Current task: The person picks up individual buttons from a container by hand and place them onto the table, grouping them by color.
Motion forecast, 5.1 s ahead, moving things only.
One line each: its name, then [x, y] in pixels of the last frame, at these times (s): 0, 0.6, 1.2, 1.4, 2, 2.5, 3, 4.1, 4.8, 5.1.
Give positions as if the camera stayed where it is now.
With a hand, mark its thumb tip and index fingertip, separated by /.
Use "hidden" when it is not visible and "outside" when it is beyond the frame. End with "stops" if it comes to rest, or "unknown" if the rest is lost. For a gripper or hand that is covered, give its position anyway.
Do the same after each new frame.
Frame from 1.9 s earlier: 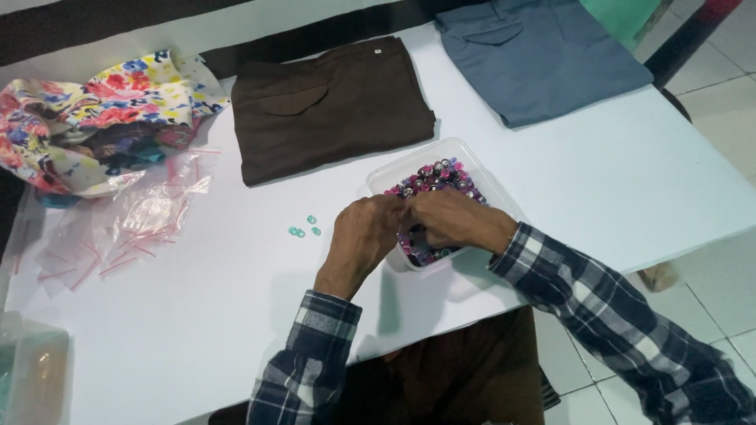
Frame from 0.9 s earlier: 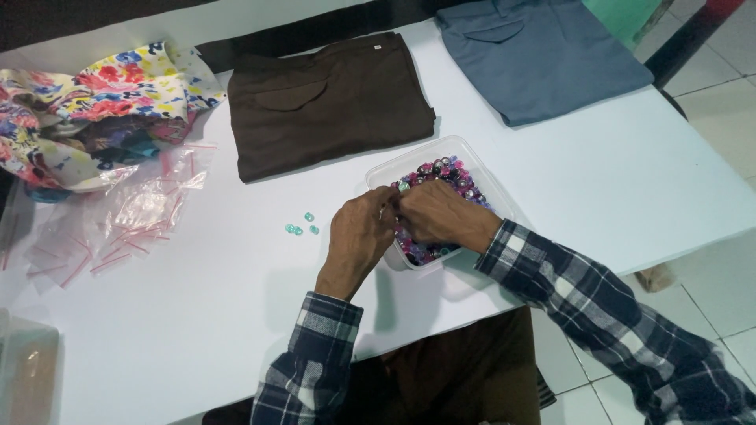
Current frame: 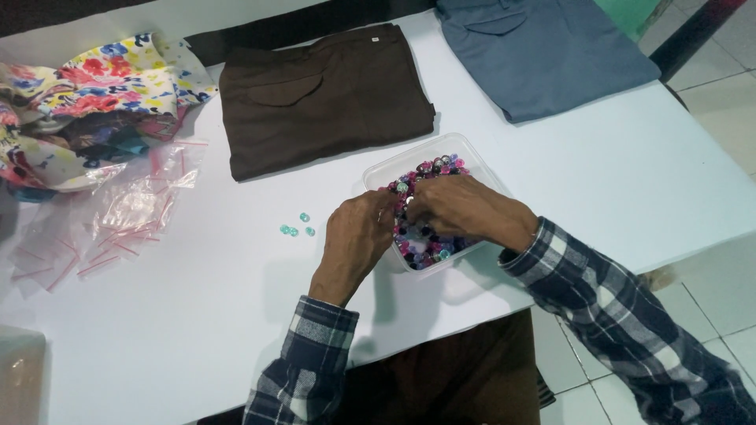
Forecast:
teal button: hidden hidden [408, 207] [407, 204] [295, 248] [297, 260] stops
teal button: hidden hidden [415, 203] [413, 201] [336, 264] [310, 256] hidden [315, 265] stops
left hand: [386, 211]/[398, 201] [386, 210]/[397, 196] [404, 214]/[416, 200] [400, 208]/[410, 194] [296, 253]/[293, 245] [299, 262]/[296, 253] [304, 264]/[292, 250] [407, 257]/[415, 252] stops
right hand: [429, 216]/[417, 222] [415, 226]/[412, 222] [413, 209]/[401, 201] [418, 208]/[405, 197] [339, 269]/[331, 258] [308, 261]/[312, 251] [314, 259]/[315, 255] [460, 266]/[452, 268] [449, 238]/[426, 250] [463, 259]/[454, 260]

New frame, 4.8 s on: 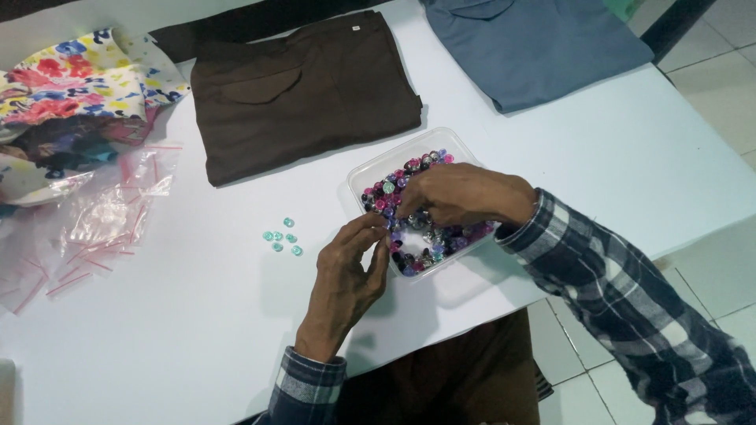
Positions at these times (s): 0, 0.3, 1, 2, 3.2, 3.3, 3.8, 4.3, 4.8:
left hand: [388, 241]/[394, 236] [390, 241]/[397, 235] [385, 241]/[395, 234] [384, 240]/[396, 234] [383, 241]/[388, 224] [385, 236]/[387, 218] [378, 220]/[383, 211] [374, 219]/[382, 214] [370, 219]/[381, 210]
right hand: [435, 219]/[412, 233] [450, 240]/[441, 241] [436, 255]/[424, 267] [427, 213]/[412, 216] [422, 209]/[405, 209] [413, 210]/[395, 205] [399, 223]/[384, 225] [416, 242]/[400, 255] [436, 239]/[420, 246]

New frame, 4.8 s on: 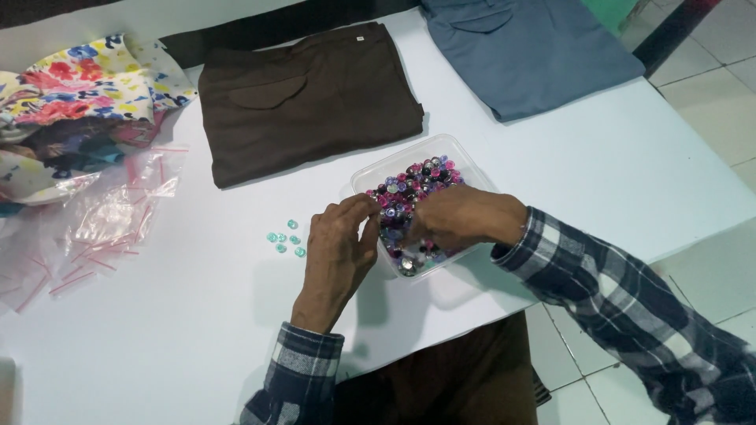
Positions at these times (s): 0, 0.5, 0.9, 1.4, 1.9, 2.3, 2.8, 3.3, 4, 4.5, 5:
teal button: hidden hidden hidden hidden hidden hidden hidden hidden [310, 282] [267, 288] [287, 308]
left hand: [372, 219]/[383, 210] [386, 238]/[400, 232] [389, 236]/[403, 226] [386, 234]/[408, 229] [383, 228]/[405, 215] [401, 243]/[409, 247] [397, 241]/[401, 248] [408, 222]/[419, 206] [307, 255]/[300, 248] [278, 269]/[272, 259] [305, 260]/[299, 251]
right hand: [436, 240]/[420, 246] [452, 234]/[436, 239] [469, 219]/[456, 230] [463, 234]/[446, 236] [443, 201]/[414, 209] [451, 236]/[433, 240] [434, 237]/[432, 233] [422, 220]/[414, 215] [352, 256]/[341, 240] [287, 280]/[286, 268] [416, 227]/[402, 221]

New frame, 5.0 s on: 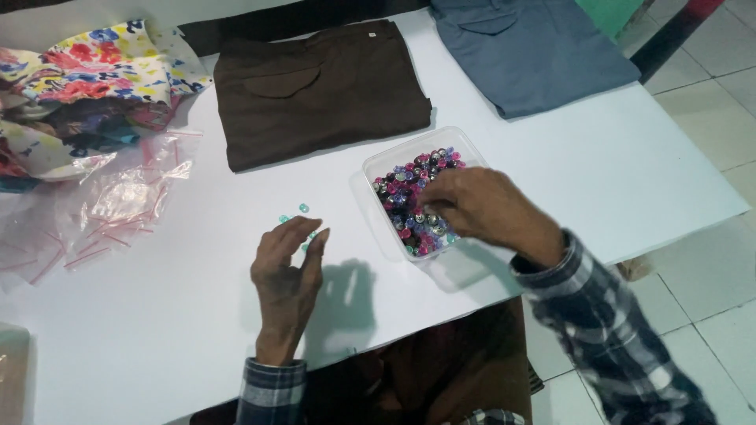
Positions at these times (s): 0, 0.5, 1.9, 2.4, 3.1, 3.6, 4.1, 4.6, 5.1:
left hand: [324, 231]/[319, 221] [434, 241]/[426, 232] [418, 221]/[436, 211] [413, 213]/[431, 206] [396, 209]/[417, 203] [393, 205]/[408, 201] [400, 206]/[416, 196] [398, 209]/[412, 192] [432, 210]/[435, 194]
right hand: [432, 203]/[417, 198] [440, 237]/[437, 221] [449, 216]/[433, 215] [446, 241]/[453, 239] [453, 260]/[426, 278] [443, 202]/[411, 198] [407, 261]/[417, 260] [424, 214]/[415, 216] [437, 202]/[417, 191]

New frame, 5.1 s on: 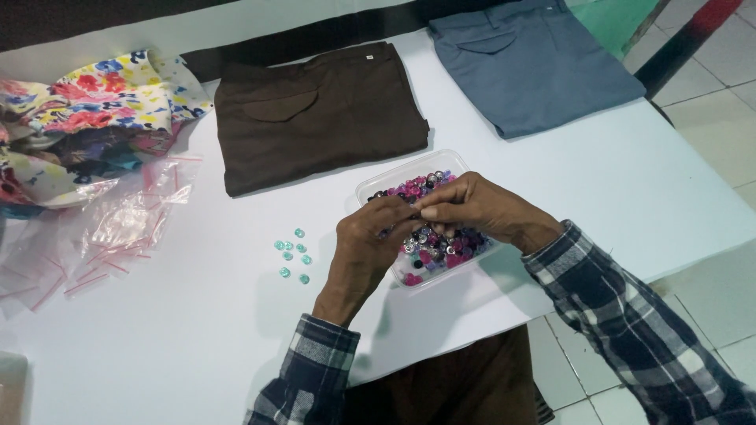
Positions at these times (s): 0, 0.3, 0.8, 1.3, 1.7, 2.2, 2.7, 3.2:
teal button: hidden hidden hidden hidden [410, 208] [406, 207] [282, 257] [301, 271]
teal button: hidden hidden hidden [418, 216] [419, 202] [420, 201] [346, 269] [312, 278]
left hand: [421, 226]/[423, 211] [417, 223]/[422, 208] [397, 229]/[408, 207] [423, 231]/[427, 204] [417, 215]/[422, 202] [416, 216]/[413, 198] [291, 261]/[280, 251] [300, 278]/[293, 268]
right hand: [427, 217]/[409, 207] [429, 212]/[411, 201] [427, 264]/[418, 267] [424, 215]/[414, 210] [429, 204]/[415, 198] [427, 201]/[412, 193] [348, 280]/[339, 263] [315, 284]/[311, 274]

